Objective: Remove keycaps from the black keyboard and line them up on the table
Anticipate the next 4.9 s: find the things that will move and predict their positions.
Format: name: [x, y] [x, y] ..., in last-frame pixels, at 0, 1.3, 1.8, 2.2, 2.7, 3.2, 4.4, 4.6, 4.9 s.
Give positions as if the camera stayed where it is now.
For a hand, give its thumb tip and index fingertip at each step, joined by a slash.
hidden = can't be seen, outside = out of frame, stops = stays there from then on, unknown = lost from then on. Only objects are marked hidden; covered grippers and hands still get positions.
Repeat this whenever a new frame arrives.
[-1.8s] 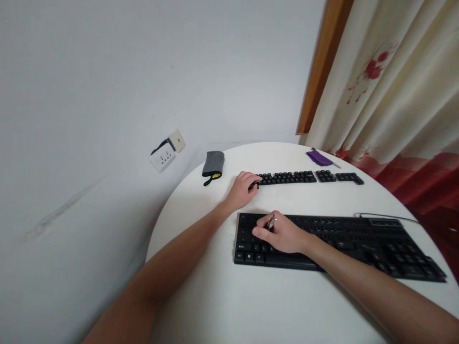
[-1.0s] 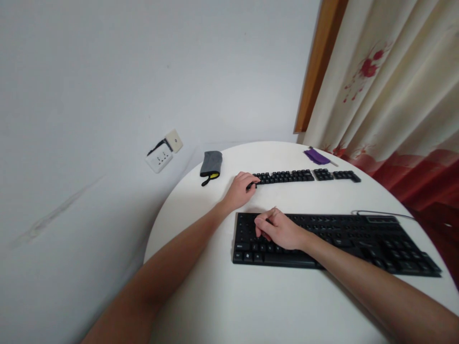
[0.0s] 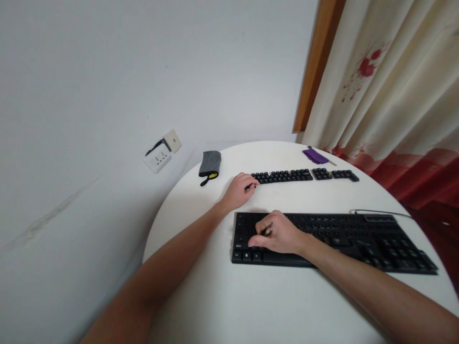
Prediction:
wire keycap puller: [268, 230] [288, 195] stops
black keycap: hidden [267, 194] [266, 194] [265, 192] [262, 190] [260, 188] stops
left hand: [253, 185]/[260, 186] [257, 184]/[263, 184] [268, 200]/[269, 191] [268, 199]/[268, 192] [261, 193]/[265, 188] [260, 190]/[262, 189] [257, 188]/[259, 174] stops
right hand: [246, 241]/[272, 241] [278, 185]/[273, 197] [276, 187]/[271, 197] [278, 185]/[274, 196] [280, 185]/[274, 196] [279, 186]/[274, 197] stops

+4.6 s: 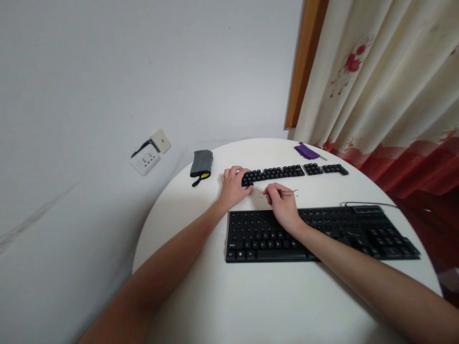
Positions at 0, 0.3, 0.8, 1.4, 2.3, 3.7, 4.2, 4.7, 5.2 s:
wire keycap puller: [279, 193] [279, 193] [279, 194] [269, 216] [263, 216] [276, 193] stops
left hand: [250, 187]/[250, 172] [250, 189]/[253, 173] [250, 188]/[252, 172] [251, 186]/[257, 185] [251, 187]/[257, 187] [260, 196]/[261, 190] [262, 203]/[258, 192] [258, 192]/[258, 185] [262, 194]/[263, 189]
right hand: [269, 184]/[265, 197] [268, 185]/[265, 196] [268, 185]/[264, 198] [249, 220]/[267, 233] [252, 222]/[263, 234] [266, 187]/[264, 195] [267, 188]/[264, 197] [270, 184]/[259, 184] [268, 185]/[261, 185]

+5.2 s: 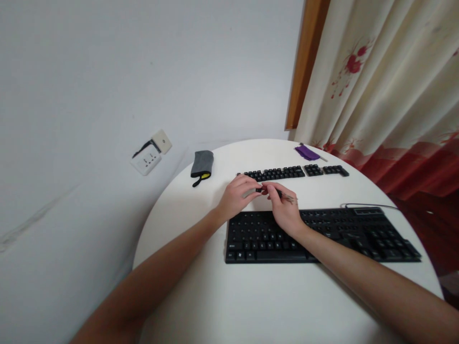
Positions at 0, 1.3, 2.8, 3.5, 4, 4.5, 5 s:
wire keycap puller: [279, 194] [290, 190] [291, 189] [288, 178] [286, 219] [273, 225] [280, 223]
left hand: [262, 195]/[263, 190] [258, 188]/[258, 184] [253, 186]/[255, 173] [231, 172]/[240, 168] [236, 173]/[244, 170] stops
right hand: [269, 186]/[261, 186] [282, 178]/[272, 183] [285, 177]/[274, 183] [283, 174]/[279, 178] [270, 217]/[278, 230] [257, 229]/[266, 238] [268, 228]/[280, 240]

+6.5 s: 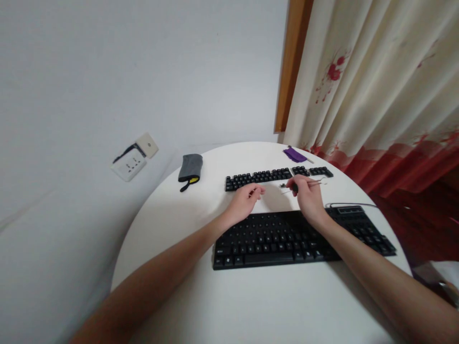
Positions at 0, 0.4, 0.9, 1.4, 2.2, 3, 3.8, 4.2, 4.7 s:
wire keycap puller: [303, 185] [305, 173] [289, 181] [281, 184] [274, 196] [274, 196] [280, 192] stops
black keycap: [283, 185] [282, 182] [282, 182] [276, 189] [265, 202] [262, 194] [253, 188] [251, 186] [250, 185]
left hand: [260, 190]/[266, 193] [264, 201]/[270, 205] [263, 203]/[270, 207] [260, 201]/[266, 204] [263, 205]/[269, 203] [261, 198]/[264, 192] [254, 190]/[256, 189] [252, 188]/[252, 186] [250, 188]/[253, 176]
right hand: [295, 179]/[290, 188] [302, 174]/[296, 178] [288, 184]/[283, 184] [278, 192]/[278, 191] [270, 205]/[272, 204] [270, 200]/[272, 202] [275, 193]/[279, 199] stops

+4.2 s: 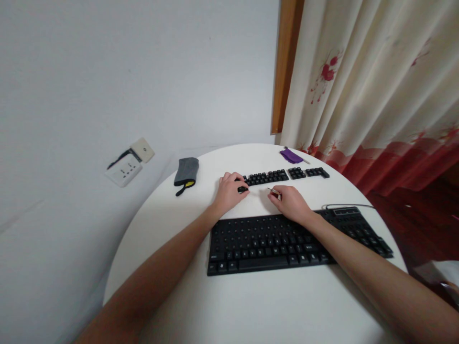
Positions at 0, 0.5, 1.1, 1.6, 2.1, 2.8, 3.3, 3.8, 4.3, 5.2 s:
wire keycap puller: [275, 194] [275, 194] [283, 194] [267, 223] [263, 223] [260, 225] [272, 202] [284, 190] [286, 190] [298, 178]
black keycap: hidden hidden hidden hidden hidden hidden [260, 222] [268, 198] [271, 200] [256, 182]
left hand: [247, 191]/[248, 189] [246, 191]/[248, 179] [247, 189]/[250, 179] [248, 186]/[253, 187] [248, 186]/[252, 187] [248, 186]/[253, 188] [250, 184]/[254, 185] [271, 204]/[273, 197] [271, 204]/[276, 201] [258, 185]/[258, 181]
right hand: [271, 196]/[275, 202] [271, 196]/[274, 202] [281, 181]/[273, 190] [256, 232]/[259, 234] [251, 230]/[255, 235] [250, 229]/[261, 238] [262, 201]/[265, 215] [274, 189]/[274, 198] [274, 187]/[272, 196] [287, 173]/[282, 185]

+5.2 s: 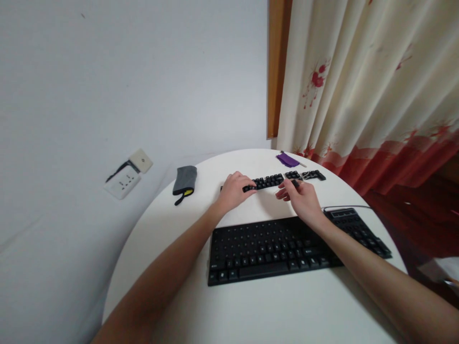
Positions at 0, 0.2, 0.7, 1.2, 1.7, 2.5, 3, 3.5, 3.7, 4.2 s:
wire keycap puller: [295, 183] [294, 182] [294, 183] [294, 183] [294, 184] [294, 184] [271, 219] [267, 234] [267, 239] [264, 226]
left hand: [256, 191]/[256, 187] [254, 199]/[254, 196] [252, 197]/[252, 188] [250, 195]/[252, 185] [249, 195]/[251, 182] [246, 197]/[251, 181] [265, 217]/[263, 221] [267, 215]/[271, 217] [268, 213]/[271, 218] [264, 220]/[272, 218]
right hand: [284, 178]/[279, 189] [284, 178]/[280, 189] [284, 179]/[280, 190] [282, 180]/[279, 191] [282, 179]/[279, 191] [282, 180]/[279, 191] [262, 227]/[263, 227] [259, 245]/[263, 246] [259, 251]/[265, 252] [255, 231]/[262, 236]

